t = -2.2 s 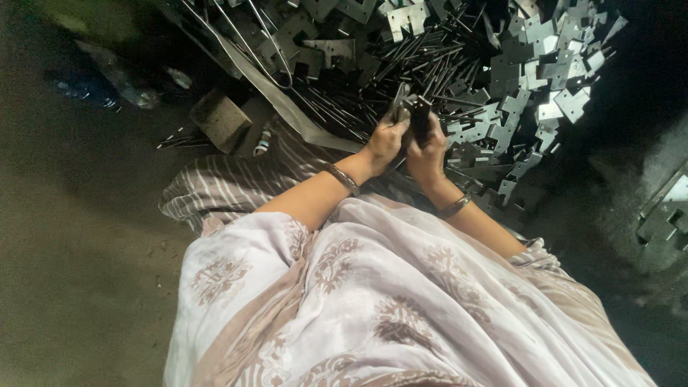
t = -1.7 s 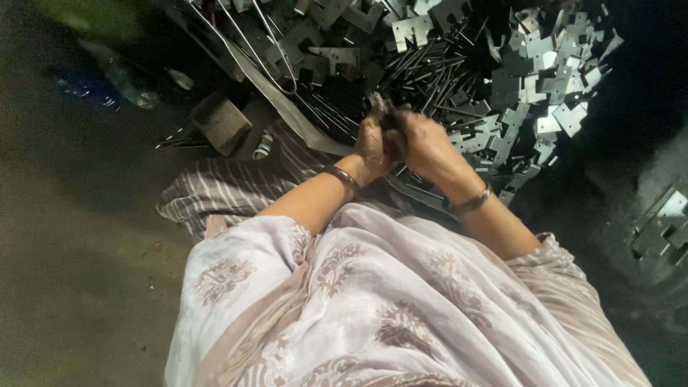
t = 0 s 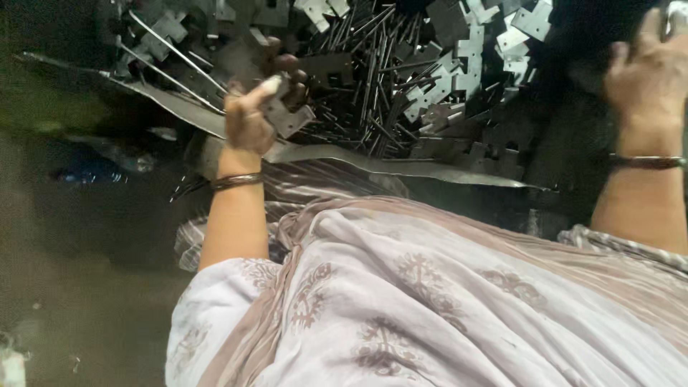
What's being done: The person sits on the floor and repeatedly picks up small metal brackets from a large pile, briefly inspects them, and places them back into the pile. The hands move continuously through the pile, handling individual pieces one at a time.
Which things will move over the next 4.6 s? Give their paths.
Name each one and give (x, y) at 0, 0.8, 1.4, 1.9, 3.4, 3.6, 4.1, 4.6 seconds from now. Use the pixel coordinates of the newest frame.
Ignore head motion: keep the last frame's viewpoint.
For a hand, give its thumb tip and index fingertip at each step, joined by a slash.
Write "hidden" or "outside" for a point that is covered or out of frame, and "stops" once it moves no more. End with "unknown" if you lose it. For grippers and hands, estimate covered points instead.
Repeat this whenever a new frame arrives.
notched steel hinge plate: (277, 105) (315, 103) (341, 115) (675, 25) hidden hidden hidden hidden
notched steel hinge plate: hidden (432, 59) (364, 125) (658, 27) hidden hidden hidden hidden
notched steel hinge plate: hidden hidden hidden hidden (322, 91) (328, 70) (354, 84) outside
notched steel hinge plate: hidden hidden hidden hidden (469, 98) (490, 69) (369, 91) outside
left hand: (279, 88)/(280, 69) (307, 115)/(313, 103) (327, 92)/(346, 78) (350, 76)/(342, 32) (325, 89)/(329, 89) (330, 72)/(329, 68) (375, 92)/(382, 82) (265, 112)/(245, 98)
right hand: (599, 51)/(627, 23) (451, 79)/(450, 66) (396, 128)/(389, 106) (652, 57)/(667, 46) (479, 102)/(474, 67) (501, 59)/(509, 17) (375, 101)/(367, 73) (681, 41)/outside

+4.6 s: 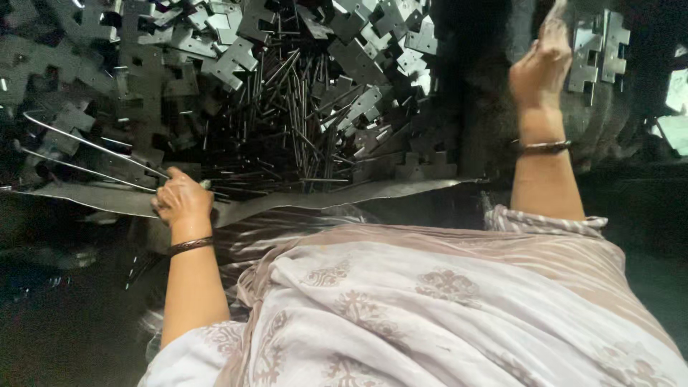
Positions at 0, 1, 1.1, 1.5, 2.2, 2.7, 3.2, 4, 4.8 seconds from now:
long U-shaped metal tongs: (95, 159) (95, 159) (95, 159) (95, 159) (95, 159) (95, 159) (105, 153) (210, 116) (66, 33)
notched steel hinge plate: hidden (193, 146) (206, 132) (272, 132) (269, 165) (483, 26) hidden hidden hidden
notched steel hinge plate: hidden hidden hidden (367, 117) (298, 185) (493, 30) hidden hidden hidden
left hand: (205, 182)/(181, 174) (138, 132)/(191, 107) (207, 122)/(220, 106) (267, 131)/(272, 126) (259, 143)/(295, 146) (199, 165)/(153, 163) (196, 141)/(147, 128) (240, 152)/(227, 139) (170, 134)/(163, 124)
right hand: (541, 47)/outside (369, 108)/(385, 55) (366, 106)/(381, 60) (384, 105)/(381, 95) (304, 206)/(267, 170) (505, 59)/(509, 28) (469, 66)/(463, 31) (281, 131)/(264, 116) (120, 42)/(114, 18)

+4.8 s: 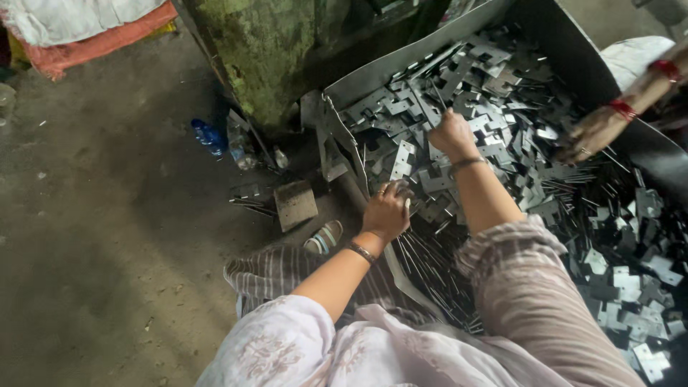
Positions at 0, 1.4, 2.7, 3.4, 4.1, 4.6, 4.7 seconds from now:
long U-shaped metal tongs: (432, 108) (542, 276) (471, 269) (642, 350) (566, 318) (594, 340) (608, 336)
left hand: (407, 204)/(409, 194) (416, 201)/(408, 168) (422, 203)/(414, 169) (405, 202)/(405, 178) (402, 204)/(402, 186) (409, 196)/(415, 180) (406, 193)/(412, 181)
right hand: (438, 130)/(448, 116) (523, 327)/(540, 296) (494, 328)/(508, 283) (604, 354)/(651, 377) (559, 367)/(571, 362) (551, 379)/(577, 361) (573, 367)/(602, 357)

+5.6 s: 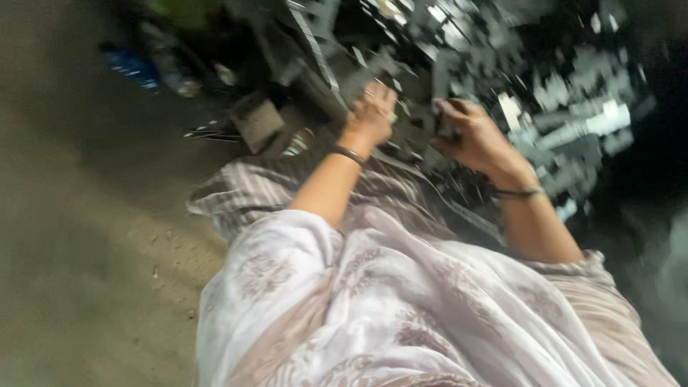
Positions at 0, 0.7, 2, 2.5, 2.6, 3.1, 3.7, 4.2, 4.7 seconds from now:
notched steel hinge plate: hidden hidden (455, 150) (558, 196) (644, 188) hidden hidden hidden hidden
notched steel hinge plate: hidden hidden (561, 169) (562, 192) (650, 187) hidden hidden hidden hidden
notched steel hinge plate: hidden hidden hidden hidden hidden hidden (475, 167) (404, 105) (481, 162)
notched steel hinge plate: hidden hidden hidden hidden hidden hidden hidden (566, 200) (495, 180)
left hand: (387, 122)/(391, 100) (402, 137)/(411, 129) (466, 131)/(479, 127) (490, 178)/(477, 137) (434, 140)/(418, 114) (468, 134)/(463, 126) (484, 171)/(489, 169) (420, 107)/(423, 105) (498, 164)/(490, 165)
right hand: (438, 145)/(435, 106) (548, 175)/(560, 149) (546, 183)/(569, 152) (576, 203)/(569, 180) (640, 215)/(645, 198) (575, 190)/(588, 178) (514, 204)/(513, 191) (584, 205)/(592, 197) (487, 196)/(500, 170)

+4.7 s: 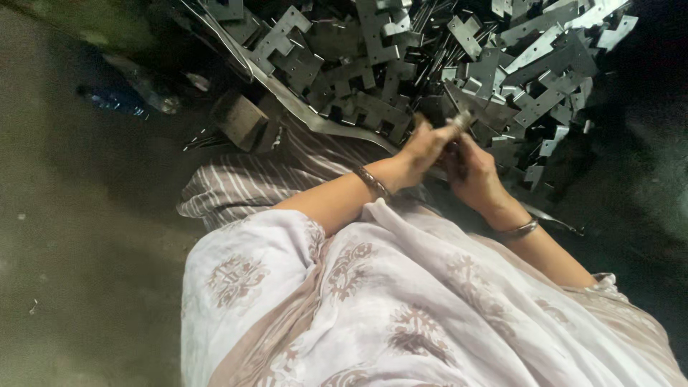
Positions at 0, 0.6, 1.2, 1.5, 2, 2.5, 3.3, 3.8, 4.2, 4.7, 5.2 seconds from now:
notched steel hinge plate: (439, 120) outside hidden hidden hidden hidden hidden hidden hidden hidden hidden
notched steel hinge plate: (456, 138) outside hidden hidden hidden hidden hidden hidden hidden hidden hidden
notched steel hinge plate: hidden hidden hidden (400, 20) (384, 60) (415, 118) (406, 112) (423, 106) (654, 93) hidden hidden
notched steel hinge plate: hidden hidden hidden hidden (505, 114) (447, 106) (481, 100) (436, 118) (668, 96) hidden hidden
left hand: (457, 120)/(452, 122) (381, 59)/(382, 41) (418, 105)/(408, 85) (394, 32)/(404, 29) (405, 43)/(411, 27) (429, 104)/(443, 109) (422, 97)/(440, 92) (425, 92)/(444, 107) (382, 88)/(365, 50) (359, 111)/(365, 83) (388, 83)/(377, 78)
right hand: (448, 156)/(456, 127) outside (471, 124)/(465, 81) (456, 114)/(454, 93) (524, 88)/(527, 83) (464, 96)/(461, 66) (499, 114)/(489, 93) (438, 155)/(423, 110) (658, 135)/(679, 118) (568, 119)/(557, 88) (603, 88)/(607, 78)

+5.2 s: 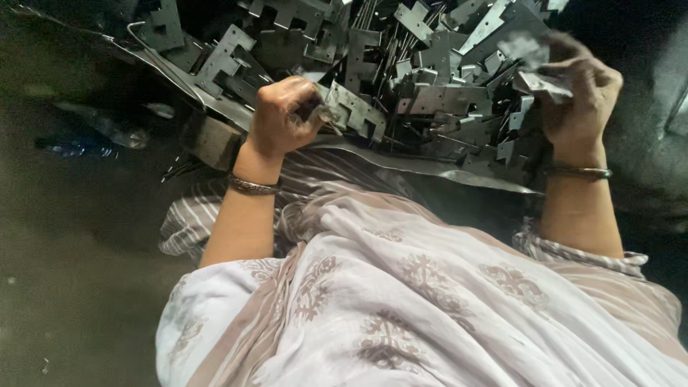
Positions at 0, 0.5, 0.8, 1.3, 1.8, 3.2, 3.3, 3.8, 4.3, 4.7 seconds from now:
notched steel hinge plate: (350, 110) (270, 63) (186, 95) (351, 128) (467, 92) hidden hidden hidden hidden hidden
notched steel hinge plate: hidden (450, 96) (450, 98) (451, 118) (471, 96) hidden hidden hidden hidden hidden
notched steel hinge plate: hidden hidden hidden hidden hidden (524, 68) (555, 64) hidden hidden hidden
notched steel hinge plate: hidden hidden hidden hidden hidden hidden hidden (234, 62) (311, 112) (385, 93)
notched steel hinge plate: hidden hidden hidden hidden hidden hidden hidden hidden (434, 83) (413, 102)
left hand: (325, 103)/(313, 99) (253, 83)/(221, 46) (214, 113)/(201, 62) (337, 108)/(366, 95) (393, 140)/(384, 105) (369, 83)/(373, 70) (363, 96)/(367, 88) (239, 86)/(239, 61) (306, 99)/(323, 77) (397, 118)/(396, 103)
right hand: (540, 68)/(541, 58) (439, 125)/(425, 112) (433, 126)/(429, 114) (453, 134)/(446, 111) (484, 120)/(480, 91) (529, 82)/(536, 42) (549, 81)/(547, 43) (410, 123)/(375, 113) (441, 104)/(439, 92) (419, 133)/(413, 100)

